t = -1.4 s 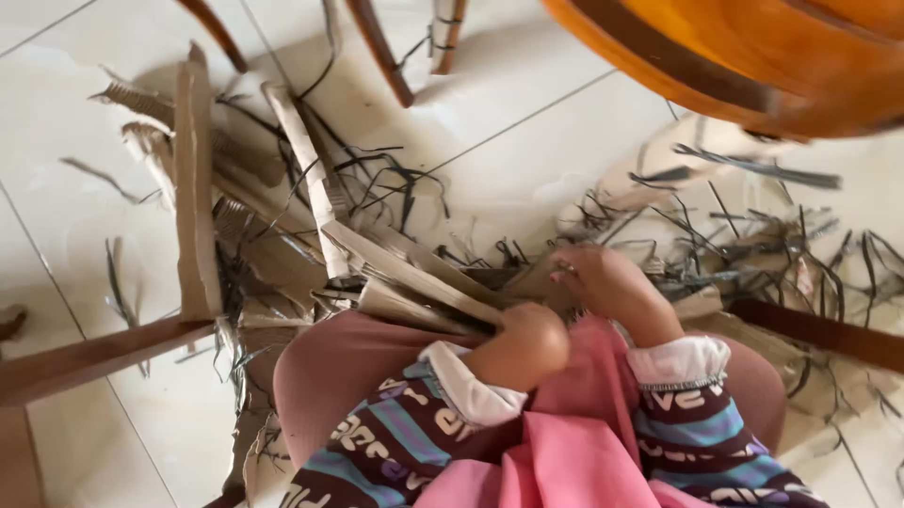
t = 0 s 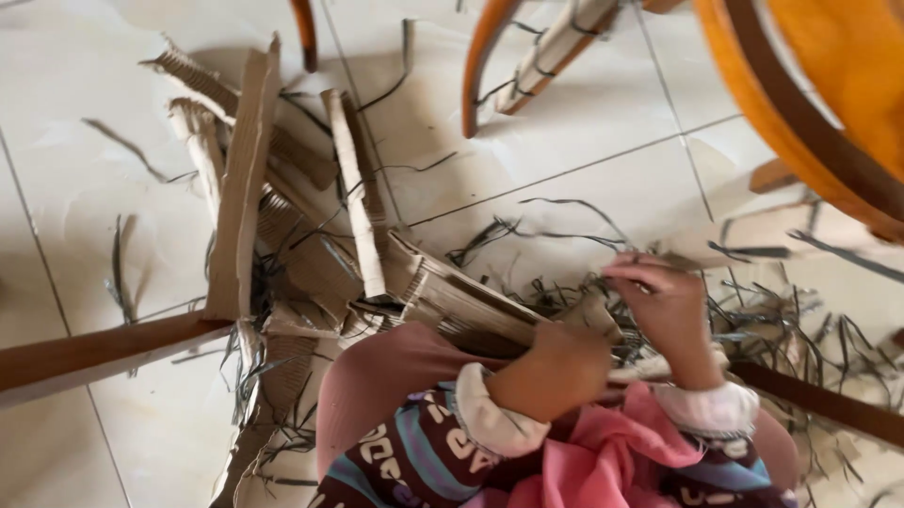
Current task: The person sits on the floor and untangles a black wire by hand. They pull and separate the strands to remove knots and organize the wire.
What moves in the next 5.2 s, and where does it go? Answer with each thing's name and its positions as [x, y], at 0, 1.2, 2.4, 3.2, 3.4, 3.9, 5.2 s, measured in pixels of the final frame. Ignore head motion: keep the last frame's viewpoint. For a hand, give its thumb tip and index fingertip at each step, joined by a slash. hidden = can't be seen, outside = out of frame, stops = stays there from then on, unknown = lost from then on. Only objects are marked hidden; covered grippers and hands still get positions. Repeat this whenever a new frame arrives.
round wooden table: [826, 99] outside outside outside outside outside outside
long folded cardboard strip: [466, 303] [560, 319] stops
left hand: [594, 352]/[587, 355] [823, 283]/[779, 179] [677, 167]/[631, 42] [832, 332]/[724, 184] [812, 320]/[720, 181] [839, 263]/[808, 88] [755, 201]/[683, 38]
right hand: [610, 280]/[606, 270] outside outside outside outside outside outside/[890, 205]

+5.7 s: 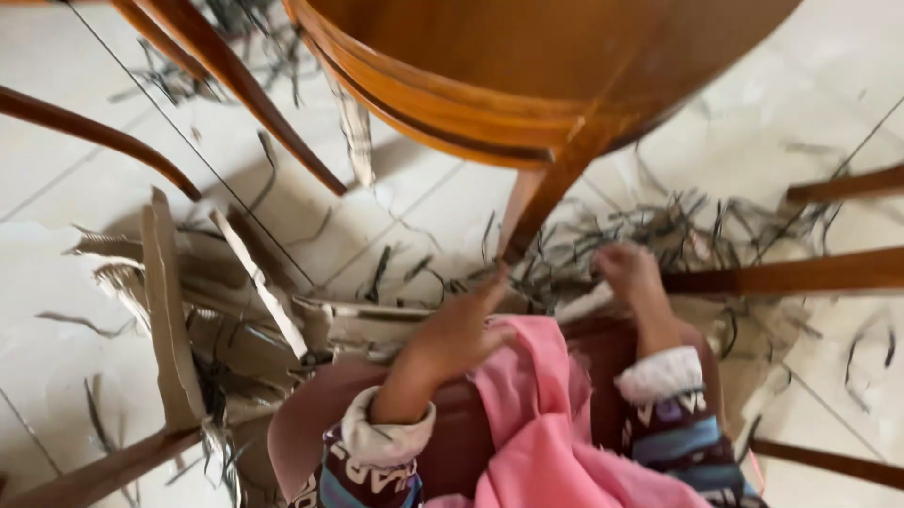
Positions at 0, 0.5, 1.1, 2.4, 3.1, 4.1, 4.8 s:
small corrugated cardboard piece: hidden [494, 313] [494, 313] [494, 313] [541, 286] [564, 229] [530, 298]
left hand: [520, 338]/[511, 269] [539, 405]/[520, 394] [530, 412]/[515, 395] [533, 414]/[512, 397] [528, 295]/[526, 260] [502, 277]/[498, 270] [478, 258]/[487, 253]
right hand: [595, 263]/[596, 263] [548, 274]/[545, 267] [544, 286]/[553, 288] [524, 295]/[524, 286] [567, 274]/[550, 266] [539, 260]/[560, 266] [582, 269]/[591, 264]

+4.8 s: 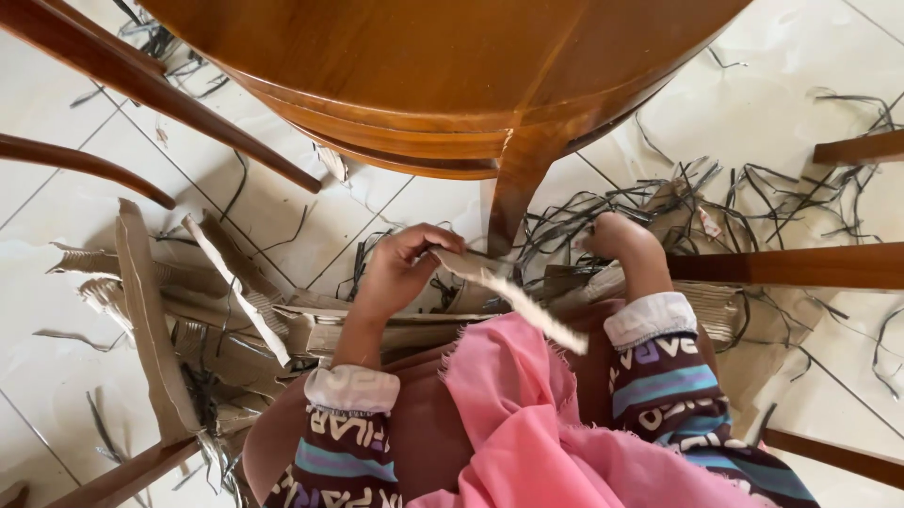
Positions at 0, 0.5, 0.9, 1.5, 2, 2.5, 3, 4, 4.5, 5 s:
small corrugated cardboard piece: [508, 294] [564, 341] [577, 222] [578, 196] [559, 199] [530, 210] [505, 214] [518, 210] [516, 212] [512, 233]
black plastic string: hidden hidden hidden hidden hidden hidden hidden [581, 173] [571, 183] [454, 233]
long folded cardboard strip: [395, 327] [395, 327] [395, 327] [395, 327] [320, 341] [338, 339] [336, 326] stops
left hand: [451, 252]/[459, 247] [504, 268]/[509, 262] [446, 262]/[453, 250] [480, 315]/[493, 274] [499, 331]/[501, 311] [497, 328]/[500, 289] [490, 313]/[482, 270] [453, 196]/[465, 181] [442, 179]/[450, 155] [474, 212]/[478, 204]
right hand: [582, 244]/[594, 237] [545, 308]/[517, 292] [585, 220]/[597, 223] [608, 213]/[620, 202] [591, 216]/[624, 194] [551, 206]/[567, 224] [573, 206]/[595, 186] [592, 147]/[587, 152] [572, 176]/[566, 181] [550, 232]/[575, 216]

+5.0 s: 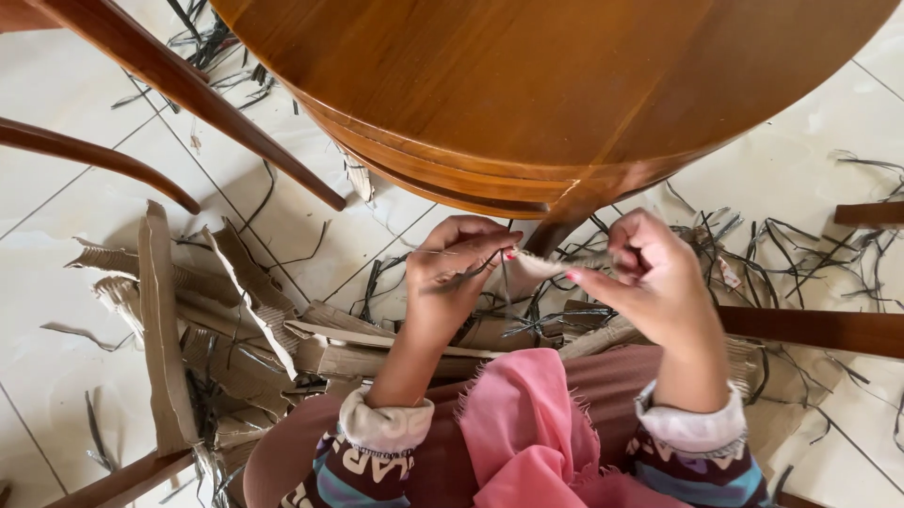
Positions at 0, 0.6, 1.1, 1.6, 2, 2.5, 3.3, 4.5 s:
small corrugated cardboard piece: [540, 268] [549, 230] [549, 242] [567, 230] [565, 235] [562, 226] [574, 226] [569, 228]
black plastic string: [487, 264] [556, 254] [572, 303] [629, 278] [608, 241] [607, 287] [601, 296] [602, 273]
left hand: [511, 246]/[517, 239] [541, 274]/[554, 269] [582, 304]/[594, 301] [552, 252]/[565, 241] [552, 248]/[562, 243] [566, 258]/[580, 259] [572, 259]/[587, 258] [576, 254]/[591, 246]
right hand: [582, 271]/[609, 258] [564, 229]/[589, 260] [565, 269]/[576, 256] [622, 260]/[588, 269] [616, 243]/[621, 256] [574, 230]/[579, 212] [623, 235]/[611, 245] [605, 288]/[595, 254]

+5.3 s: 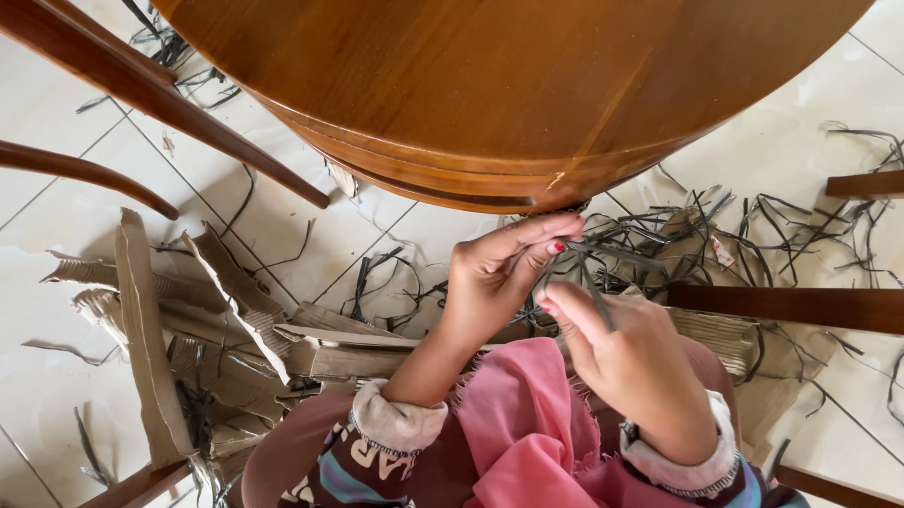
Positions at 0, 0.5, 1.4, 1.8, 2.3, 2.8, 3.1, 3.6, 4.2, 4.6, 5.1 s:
black plastic string: [582, 268] [541, 261] [528, 261] [538, 252] [530, 259] [530, 261] [528, 261] [518, 258] [516, 254] [514, 253] [527, 247]
left hand: [556, 245]/[572, 218] [562, 259]/[575, 214] [557, 245]/[577, 214] [553, 245]/[574, 214] [552, 245]/[573, 211] [555, 243]/[577, 212] [550, 249]/[567, 224] [550, 238]/[568, 215] [551, 245]/[557, 223] [547, 237]/[558, 226] [544, 259]/[543, 233]
right hand: [557, 310]/[551, 296] [529, 317]/[517, 286] [569, 244]/[564, 250] [641, 282]/[641, 280] [561, 243]/[561, 236] [568, 235]/[564, 235] [569, 237]/[570, 233] [575, 250]/[581, 255] [559, 235]/[552, 228] [571, 247]/[573, 254] [546, 220]/[561, 232]

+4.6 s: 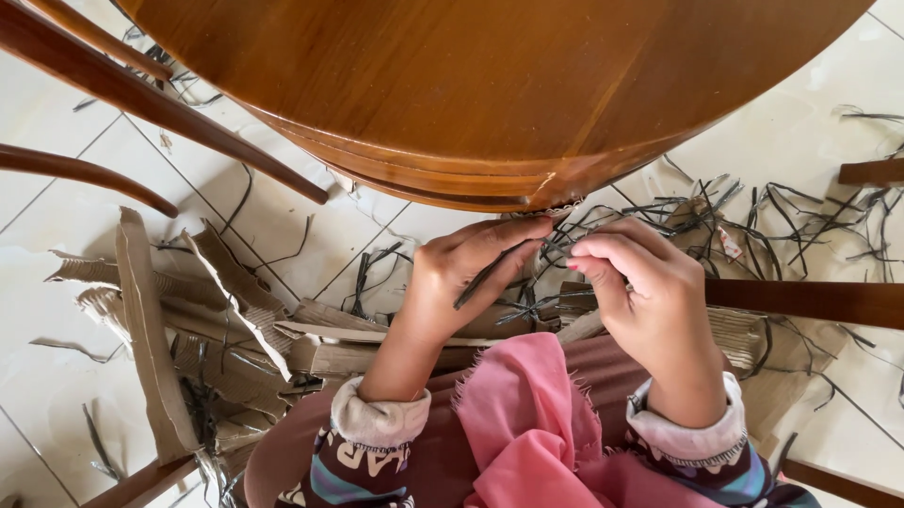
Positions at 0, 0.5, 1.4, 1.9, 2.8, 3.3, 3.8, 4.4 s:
small corrugated cardboard piece: [545, 213] [543, 216] [545, 215] [541, 217] [530, 236] [530, 236] [529, 227] [540, 221]
black plastic string: [511, 254] [526, 247] [544, 239] [562, 239] [544, 249] [526, 262] [512, 234] [525, 236]
left hand: [545, 238]/[555, 227] [543, 260]/[541, 234] [541, 252]/[540, 233] [537, 245]/[542, 236] [481, 245]/[505, 236] [473, 220]/[460, 224] [472, 215]/[473, 215] [506, 225]/[504, 221]
right hand: [571, 247]/[572, 254] [546, 218]/[561, 230] [548, 243]/[551, 238] [592, 241]/[579, 251] [588, 289]/[557, 301] [546, 308]/[530, 316] [588, 228]/[535, 228] [591, 222]/[533, 227]

